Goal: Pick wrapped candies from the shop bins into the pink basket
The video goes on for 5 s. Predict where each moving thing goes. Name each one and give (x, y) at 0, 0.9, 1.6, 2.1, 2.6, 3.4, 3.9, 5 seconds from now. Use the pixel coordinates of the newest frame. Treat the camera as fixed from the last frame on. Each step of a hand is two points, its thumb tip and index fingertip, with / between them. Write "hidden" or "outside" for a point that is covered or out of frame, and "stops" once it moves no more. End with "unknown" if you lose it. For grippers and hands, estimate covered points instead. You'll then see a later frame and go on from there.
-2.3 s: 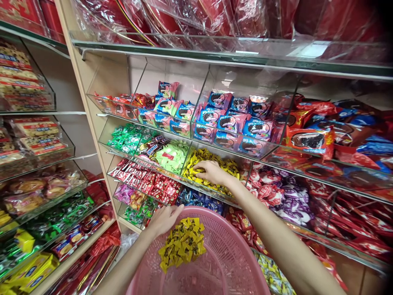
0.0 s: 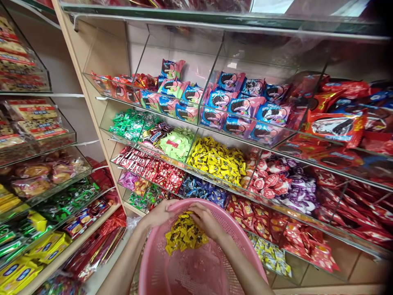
pink plastic basket: (202, 255) (202, 254) (203, 246) (203, 244) (203, 243) (200, 247) stops
right hand: (191, 214)/(185, 211) (191, 211)/(185, 207) (218, 171)/(210, 158) (212, 165)/(209, 156) (209, 167)/(208, 156) (198, 216)/(191, 199) (195, 226)/(182, 211) (201, 219)/(193, 200)

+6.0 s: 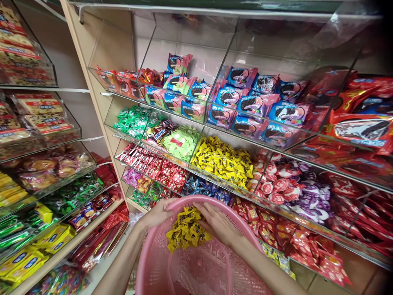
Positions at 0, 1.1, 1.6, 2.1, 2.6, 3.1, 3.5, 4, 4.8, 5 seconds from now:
pink plastic basket: (201, 254) (203, 253) (205, 248) (205, 247) (205, 246) (205, 250) stops
yellow wrapped candy: hidden hidden hidden hidden hidden (235, 157) (188, 205) (189, 208) hidden hidden
right hand: (200, 221)/(193, 204) (191, 224)/(191, 225) (220, 176)/(216, 168) (228, 167)/(223, 160) (236, 166)/(229, 163) (235, 158)/(226, 151) (191, 207)/(182, 202) (191, 211)/(184, 203) (176, 232)/(175, 230) (176, 229)/(175, 231)

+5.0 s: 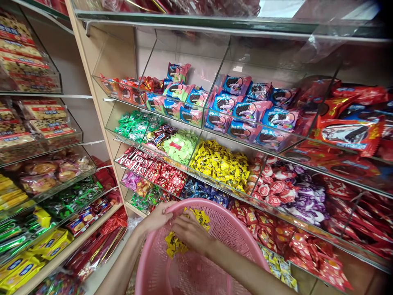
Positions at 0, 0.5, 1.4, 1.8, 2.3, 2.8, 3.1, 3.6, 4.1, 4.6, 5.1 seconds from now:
yellow wrapped candy: hidden hidden hidden hidden (216, 165) (214, 166) (185, 218) hidden hidden hidden hidden
right hand: (175, 231)/(174, 235) (172, 234)/(173, 235) (211, 167)/(212, 157) (213, 171)/(213, 161) (215, 174)/(210, 161) (212, 173)/(208, 162) (182, 222)/(176, 213) (176, 229)/(174, 222) (178, 226)/(177, 222) (178, 224)/(177, 216) (219, 165)/(205, 159)

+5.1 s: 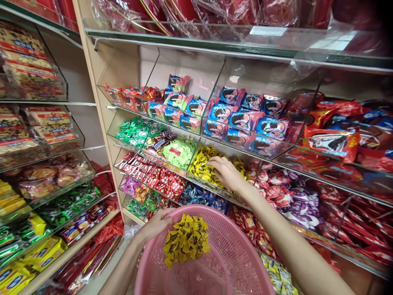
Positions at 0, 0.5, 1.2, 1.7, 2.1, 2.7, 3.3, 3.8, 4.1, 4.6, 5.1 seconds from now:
small bunch of yellow wrapped candies: hidden hidden hidden hidden (208, 170) (208, 191) (201, 220) (198, 221) (198, 221) (198, 214) (193, 217)
right hand: (217, 171)/(204, 165) (212, 170)/(208, 165) (199, 176)/(205, 170) (202, 175)/(207, 170) (207, 175)/(208, 170) (208, 196)/(211, 195) (199, 225)/(207, 223) (195, 225)/(205, 225) (196, 226)/(204, 226) (198, 217)/(199, 210) (194, 215)/(193, 215)

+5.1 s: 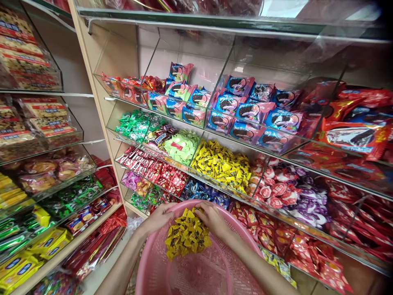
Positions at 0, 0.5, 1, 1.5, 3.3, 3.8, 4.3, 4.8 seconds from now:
small bunch of yellow wrapped candies: hidden hidden hidden (225, 173) (212, 229) (215, 229) (213, 230) (211, 231)
right hand: (196, 211)/(195, 210) (221, 174)/(225, 174) (212, 180)/(225, 176) (224, 180)/(224, 174) (215, 232)/(214, 227) (216, 235)/(212, 224) (214, 236)/(211, 227) (217, 234)/(216, 232)

